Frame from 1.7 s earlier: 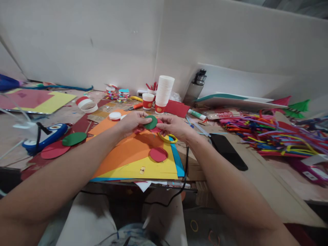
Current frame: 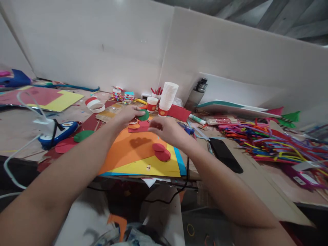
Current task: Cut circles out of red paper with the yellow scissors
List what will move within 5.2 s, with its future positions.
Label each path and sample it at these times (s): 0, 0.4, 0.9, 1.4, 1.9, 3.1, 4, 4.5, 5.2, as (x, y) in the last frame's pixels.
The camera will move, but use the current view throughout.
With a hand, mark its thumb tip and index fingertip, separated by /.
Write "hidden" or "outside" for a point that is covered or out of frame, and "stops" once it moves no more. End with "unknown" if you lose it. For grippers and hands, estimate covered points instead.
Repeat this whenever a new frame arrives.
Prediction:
green paper circle: (143, 115) (141, 129) (142, 126) (144, 134) (146, 117) (160, 117) (147, 109) (136, 104) (133, 90)
yellow scissors: hidden (163, 132) (167, 128) (168, 130) (170, 132) (170, 132) (170, 133) (170, 117) (165, 121)
red paper piece: (142, 126) (142, 126) (142, 126) (154, 127) (172, 108) (169, 121) (157, 113) (145, 103) (143, 87)
left hand: (145, 114)/(142, 114) (143, 131)/(140, 128) (145, 128)/(140, 125) (147, 136)/(143, 133) (148, 114)/(147, 114) (162, 115)/(160, 115) (150, 107)/(148, 105) (139, 102)/(135, 101) (136, 87)/(132, 88)
right hand: (148, 132)/(150, 132) (167, 135)/(167, 130) (165, 128)/(165, 123) (154, 131)/(155, 131) (177, 111)/(172, 108) (165, 115)/(170, 107) (171, 126)/(171, 126) (169, 124)/(170, 115) (156, 124)/(158, 120)

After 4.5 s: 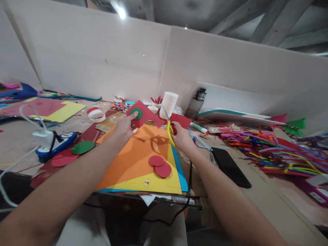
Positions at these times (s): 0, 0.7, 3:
green paper circle: (136, 114) (133, 101) (150, 117)
yellow scissors: (169, 127) (164, 133) (170, 131)
red paper piece: (143, 115) (141, 100) (153, 117)
left hand: (138, 112)/(134, 111) (135, 98)/(132, 99) (153, 115)/(151, 113)
right hand: (169, 133)/(170, 124) (155, 135)/(157, 130) (161, 130)/(165, 135)

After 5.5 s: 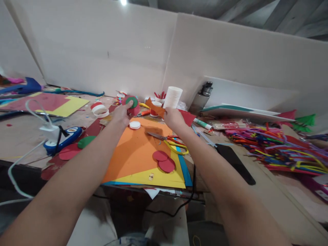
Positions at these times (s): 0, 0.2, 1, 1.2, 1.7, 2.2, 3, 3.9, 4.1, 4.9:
green paper circle: (132, 103) (132, 102) (162, 128) (164, 126) (158, 121) (152, 114) (152, 108) (156, 113) stops
yellow scissors: (168, 141) (168, 141) (168, 141) (168, 141) (168, 141) (167, 141) (180, 125) (171, 127) stops
red paper piece: (132, 107) (133, 108) (158, 130) (161, 127) (155, 123) (151, 115) (150, 111) (154, 115) stops
left hand: (133, 102)/(130, 100) (133, 101)/(131, 100) (167, 129)/(165, 128) (168, 125)/(166, 125) (161, 120)/(160, 119) (155, 112)/(153, 111) (154, 106)/(150, 105) (158, 111)/(155, 109) (158, 111)/(155, 109) (160, 113)/(158, 110)
right hand: (166, 114)/(164, 114) (160, 132)/(156, 138) (166, 123)/(167, 125) (168, 121)/(169, 124) (174, 126)/(174, 127) (175, 142)/(170, 140) (174, 132)/(172, 122) (164, 126)/(165, 132) unknown

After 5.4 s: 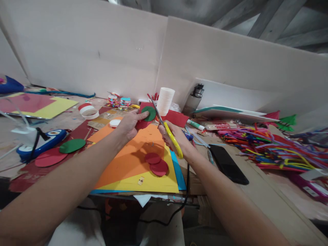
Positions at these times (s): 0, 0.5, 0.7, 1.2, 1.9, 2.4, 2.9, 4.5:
green paper circle: (149, 114) (149, 115) (149, 116) (149, 117) (148, 120) (148, 121) (145, 123) (162, 127)
yellow scissors: (166, 127) (166, 127) (166, 127) (166, 128) (166, 130) (165, 130) (165, 132) (183, 126)
red paper piece: (146, 115) (146, 115) (145, 116) (144, 118) (144, 119) (143, 120) (140, 123) (163, 122)
left hand: (151, 112)/(150, 110) (151, 113)/(150, 111) (151, 114)/(150, 112) (151, 116)/(151, 114) (152, 119)/(150, 119) (151, 119)/(151, 118) (148, 123)/(147, 121) (163, 124)/(160, 121)
right hand: (157, 128)/(163, 133) (158, 128)/(163, 134) (158, 129)/(165, 135) (158, 129)/(164, 135) (157, 130)/(165, 136) (157, 130)/(164, 136) (157, 132)/(163, 138) (166, 124)/(174, 119)

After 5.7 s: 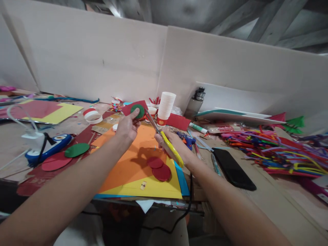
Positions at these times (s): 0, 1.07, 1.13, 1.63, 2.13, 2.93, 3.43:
green paper circle: (137, 111) (151, 120) (151, 120) (152, 120) stops
red paper piece: (135, 109) (148, 117) stops
left hand: (141, 109)/(136, 112) (155, 116)/(150, 117) (155, 116)/(150, 117) (157, 119)/(152, 118) (157, 119)/(152, 118) stops
right hand: (154, 137)/(160, 141) (157, 131)/(161, 137) (158, 132)/(162, 137) (158, 131)/(159, 133) unknown

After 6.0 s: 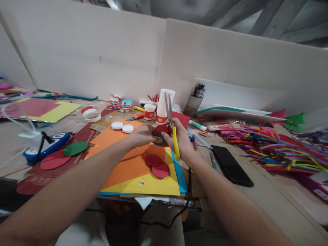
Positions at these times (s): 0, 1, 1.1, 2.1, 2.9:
green paper circle: (160, 139) (162, 133) (162, 133) (139, 112) (151, 120)
yellow scissors: (174, 130) (182, 128) (182, 129) (165, 135) (166, 133)
red paper piece: (162, 132) (168, 127) (168, 127) (138, 105) (151, 113)
right hand: (161, 133)/(165, 124) (165, 125)/(173, 121) (165, 125)/(173, 121) (157, 135)/(161, 140) (157, 133)/(159, 134)

